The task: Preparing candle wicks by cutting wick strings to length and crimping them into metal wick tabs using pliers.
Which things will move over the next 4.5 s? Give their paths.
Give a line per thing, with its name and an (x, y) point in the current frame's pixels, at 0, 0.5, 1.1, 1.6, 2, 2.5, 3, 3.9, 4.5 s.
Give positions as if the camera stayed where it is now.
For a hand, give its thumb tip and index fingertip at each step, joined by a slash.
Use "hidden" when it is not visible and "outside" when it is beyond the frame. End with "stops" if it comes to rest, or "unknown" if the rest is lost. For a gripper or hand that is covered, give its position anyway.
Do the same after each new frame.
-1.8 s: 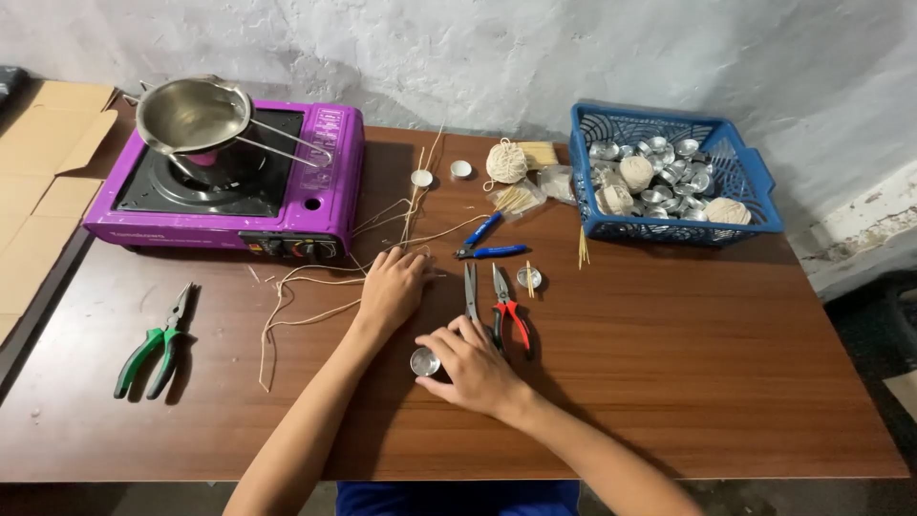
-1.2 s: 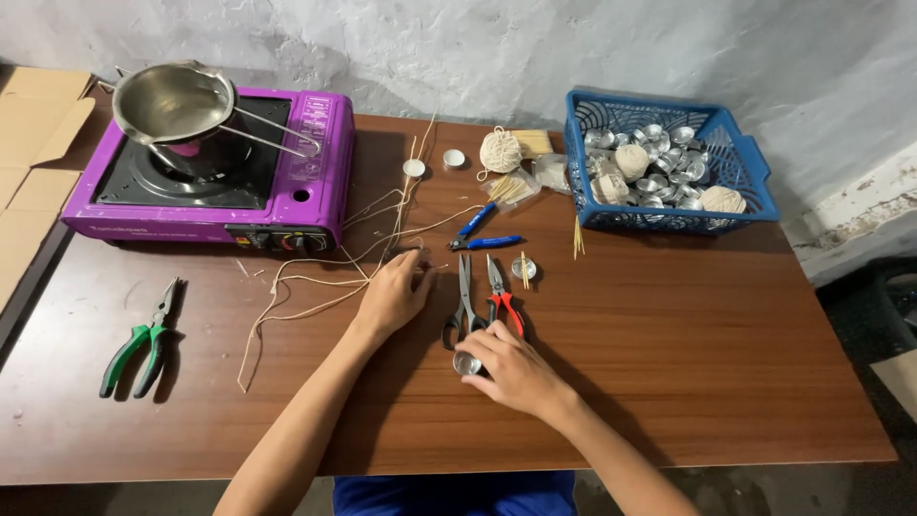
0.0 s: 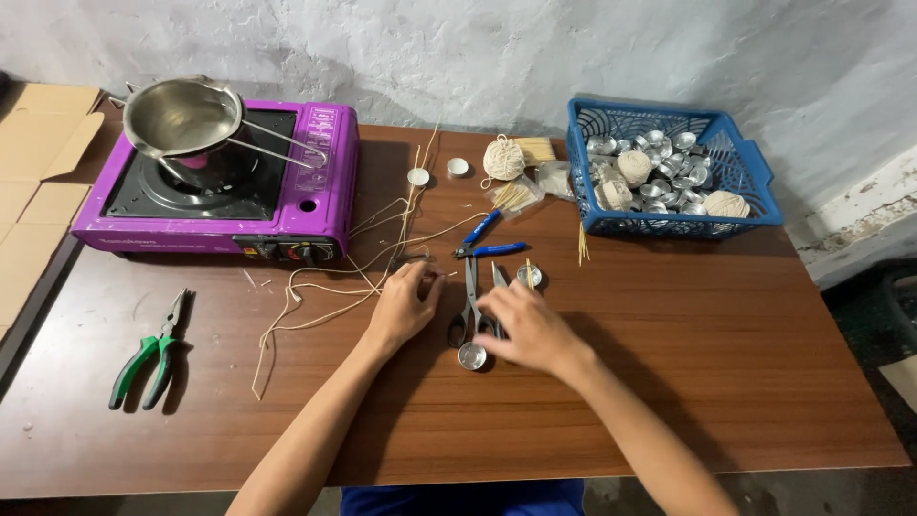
left hand: (443, 281)/(440, 274) (431, 272)/(429, 265) (429, 269)/(426, 265) (429, 271)/(426, 266) (428, 269)/(425, 265) (424, 263)/(422, 265) (439, 267)/(432, 274) (439, 285)/(433, 286) (444, 283)/(439, 281)
right hand: (480, 341)/(478, 308) (471, 266)/(466, 246) (477, 305)/(489, 307) (458, 332)/(476, 305) (477, 337)/(490, 313) (484, 330)/(476, 313) (455, 322)/(455, 313) (455, 326)/(462, 330) (457, 327)/(464, 333)

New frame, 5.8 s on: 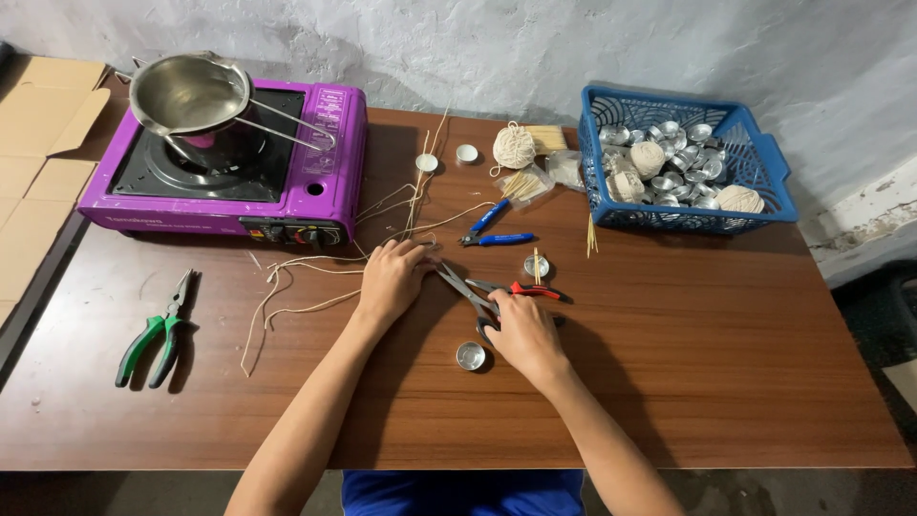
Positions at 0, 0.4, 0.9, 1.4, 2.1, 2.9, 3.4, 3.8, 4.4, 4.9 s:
short wick piece: hidden hidden hidden hidden hidden (444, 219) (448, 223) (454, 220) (457, 242) (448, 235)
left hand: (434, 267)/(430, 260) (452, 278)/(445, 271) (445, 279)/(439, 272) (451, 293)/(444, 287) (418, 258)/(419, 246) (449, 227)/(443, 220) (442, 234)/(444, 222) (440, 236)/(448, 220) (457, 250)/(452, 240) (443, 237)/(437, 231)
right hand: (489, 328)/(491, 302) (488, 332)/(493, 306) (486, 335)/(491, 309) (481, 326)/(490, 304) (481, 314)/(488, 302) (457, 223)/(457, 209) (458, 226)/(460, 214) (469, 223)/(469, 211) (472, 217)/(467, 206) (506, 253)/(489, 216)

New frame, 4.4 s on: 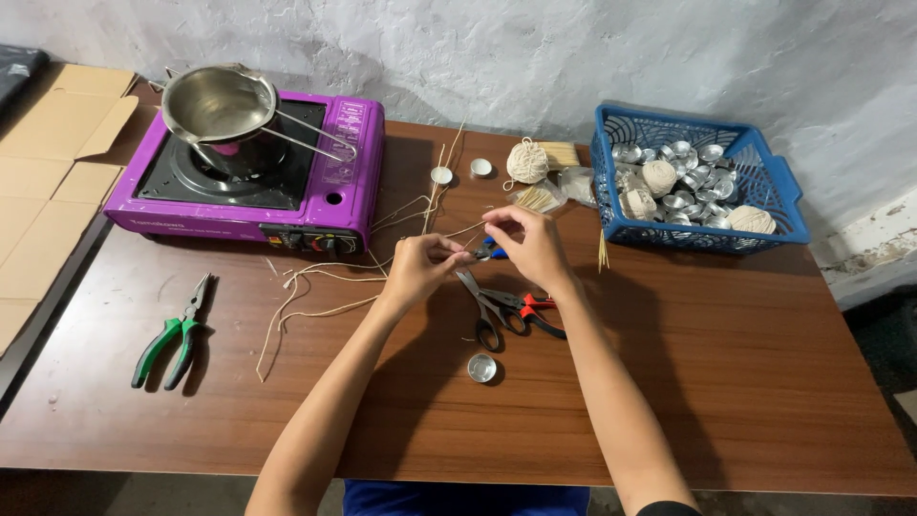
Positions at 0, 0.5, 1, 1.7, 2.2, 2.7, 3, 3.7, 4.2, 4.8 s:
short wick piece: (471, 252) (462, 246) (453, 233) (446, 224) (458, 230) (459, 232) (457, 231) (457, 234) (458, 235) (446, 236)
left hand: (471, 260)/(466, 250) (458, 247)/(452, 241) (452, 237)/(446, 232) (440, 230)/(435, 225) (449, 241)/(456, 229) (449, 239)/(453, 229) (450, 238)/(452, 231) (452, 242)/(453, 234) (454, 243)/(455, 237) (436, 241)/(437, 237)
right hand: (487, 228)/(483, 217) (518, 265)/(502, 228) (515, 260)/(501, 224) (497, 256)/(484, 259) (477, 260)/(486, 261) (478, 259)/(486, 259) (479, 256)/(480, 254) (477, 259)/(484, 257) (481, 254)/(484, 264) (490, 246)/(494, 248)

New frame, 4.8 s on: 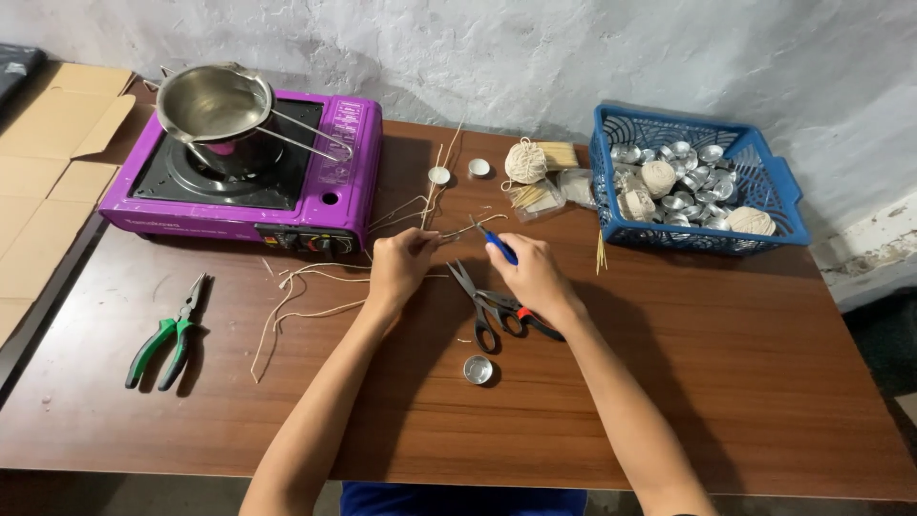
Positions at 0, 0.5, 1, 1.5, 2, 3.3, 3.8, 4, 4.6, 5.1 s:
blue-handled cutters: (496, 242) (486, 259) (474, 265) (461, 239) (458, 239) (465, 241) stops
short wick piece: (444, 236) (464, 245) (436, 224) (426, 216) (433, 223) (441, 230) (443, 230) stops
left hand: (434, 241)/(435, 237) (462, 249)/(462, 239) (436, 226)/(436, 222) (424, 222)/(423, 217) (430, 227)/(431, 220) (438, 232)/(439, 227) (439, 234)/(442, 228) (439, 233)/(442, 227) (443, 234)/(445, 229) (446, 240)/(447, 236)
right hand: (489, 247)/(493, 248) (478, 269)/(492, 257) (468, 279)/(484, 266) (453, 257)/(477, 235) (459, 260)/(466, 225) (526, 210)/(515, 206) (523, 214)/(515, 208) (518, 218)/(511, 211) (511, 218)/(508, 209) (504, 212)/(508, 206)

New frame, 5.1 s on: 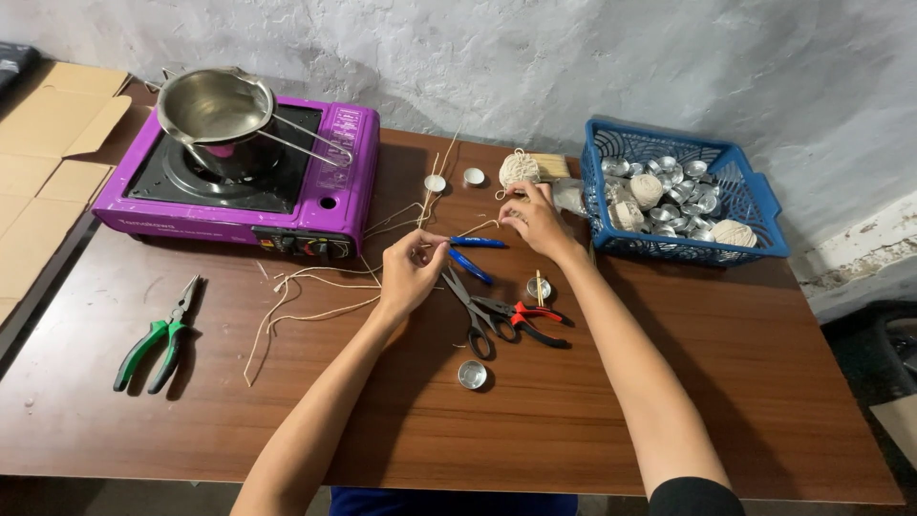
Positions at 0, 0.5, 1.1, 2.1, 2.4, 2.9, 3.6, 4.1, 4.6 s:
short wick piece: (447, 241) (479, 255) (488, 272) (504, 279) stops
wooden toothpick: hidden (489, 258) (493, 273) (509, 281) stops
left hand: (445, 246)/(446, 243) (478, 257)/(477, 249) (490, 266)/(488, 264) (504, 283)/(504, 272) (508, 286)/(507, 278) (509, 287)/(509, 278) (510, 277)/(511, 279) (516, 282)/(513, 280) (520, 287)/(514, 281)
right hand: (500, 221)/(504, 215) (492, 257)/(487, 255) (489, 278)/(488, 272) (512, 285)/(511, 273) (512, 284)/(510, 275) (513, 283)/(511, 277) (513, 284)/(511, 278) (509, 287)/(506, 282) (515, 288)/(509, 286)

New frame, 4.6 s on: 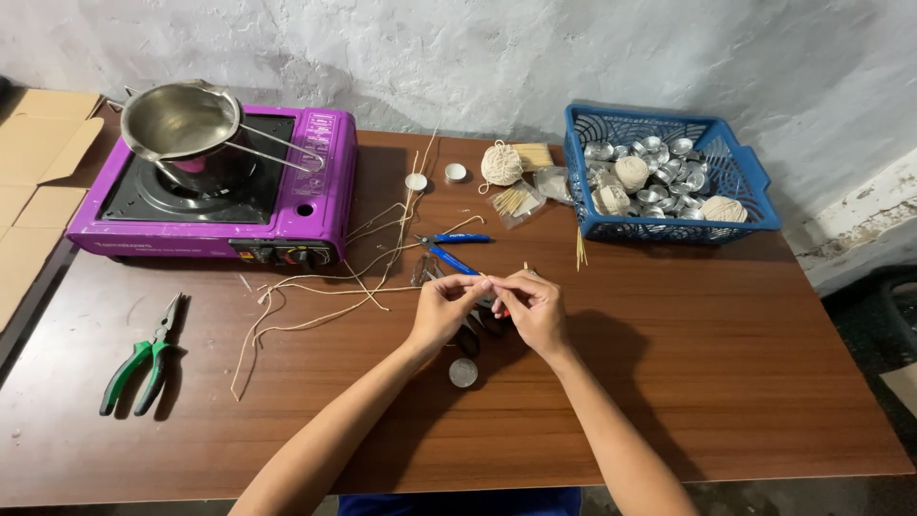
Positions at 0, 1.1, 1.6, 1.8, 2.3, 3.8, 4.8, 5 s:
short wick piece: (487, 281) (490, 282) (499, 280) (492, 283) (475, 295) (485, 288) (475, 303) (478, 299)
wooden toothpick: (486, 277) (488, 278) (501, 277) (495, 282) (480, 301) (493, 290) (478, 308) (478, 303)
left hand: (499, 284)/(494, 278) (498, 288)/(493, 284) (499, 303)/(494, 280) (489, 295)/(492, 292) (481, 292)/(478, 288) (481, 287)/(475, 284) (470, 302)/(477, 292) (473, 297)/(483, 292)
right hand: (495, 285)/(488, 283) (498, 283)/(494, 278) (507, 280)/(502, 274) (500, 283)/(496, 277) (483, 300)/(480, 299) (496, 291)/(488, 288) (477, 305)/(480, 298) (479, 299)/(480, 293)

